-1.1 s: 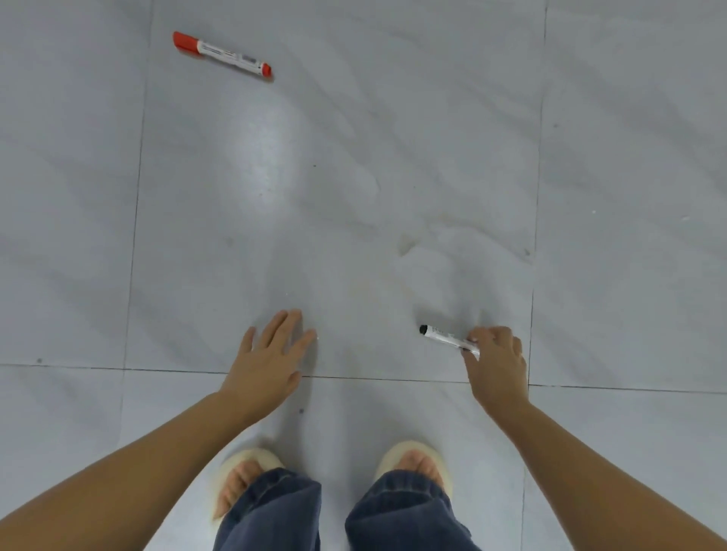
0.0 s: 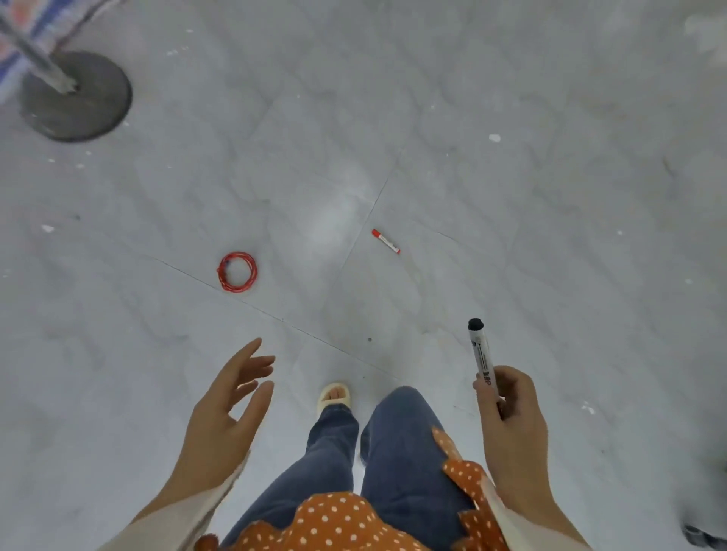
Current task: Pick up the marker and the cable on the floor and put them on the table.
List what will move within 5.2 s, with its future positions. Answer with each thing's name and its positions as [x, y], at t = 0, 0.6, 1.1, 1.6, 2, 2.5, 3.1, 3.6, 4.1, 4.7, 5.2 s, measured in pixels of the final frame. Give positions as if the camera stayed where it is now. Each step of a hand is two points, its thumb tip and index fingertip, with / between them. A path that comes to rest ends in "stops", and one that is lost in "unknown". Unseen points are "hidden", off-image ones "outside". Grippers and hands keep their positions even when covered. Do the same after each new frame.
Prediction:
white marker with black ends: [485, 364] [407, 184] [358, 207] [384, 238] [344, 237] [335, 167] [417, 175] [267, 127] [202, 166] [204, 485] outside
white marker with red cap: [386, 241] [386, 241] [386, 241] [383, 236] [342, 236] [328, 170] [406, 171] [259, 127] [194, 178] [202, 495] outside
coiled red cable: [237, 272] [237, 272] [237, 272] [234, 274] [237, 261] [219, 212] [173, 124] [5, 146] [60, 387] outside outside
left hand: [272, 398]/[267, 341] [231, 216]/[221, 187] [232, 235]/[227, 228] [253, 290]/[247, 280] [246, 255]/[242, 240] [226, 195]/[230, 202] [143, 98]/[164, 114] outside [51, 396]/[72, 386] outside outside
right hand: [475, 377]/[483, 374] [405, 199]/[408, 196] [362, 215]/[365, 212] [381, 244]/[389, 238] [343, 240]/[349, 240] [332, 169]/[334, 170] [401, 176]/[412, 171] [252, 138]/[254, 124] [201, 183]/[183, 177] [214, 500]/[190, 507] outside

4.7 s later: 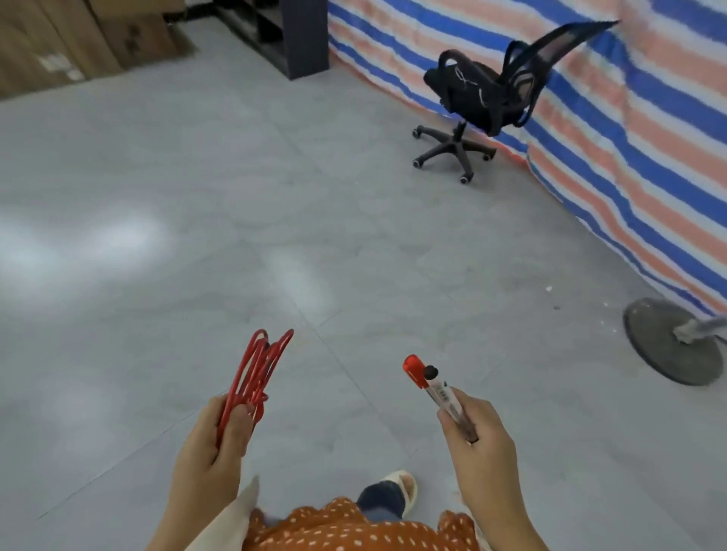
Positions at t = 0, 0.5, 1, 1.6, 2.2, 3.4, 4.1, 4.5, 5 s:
white marker with black ends: [451, 406] [172, 386] [11, 219] outside outside outside outside outside outside
white marker with red cap: [437, 396] [168, 382] [9, 226] outside outside outside outside outside outside
coiled red cable: [253, 384] outside outside outside outside outside outside outside outside
left hand: [242, 405]/[260, 410] outside outside outside outside outside outside outside outside
right hand: [439, 408]/[438, 390] [150, 400]/[157, 379] outside outside outside outside outside outside outside

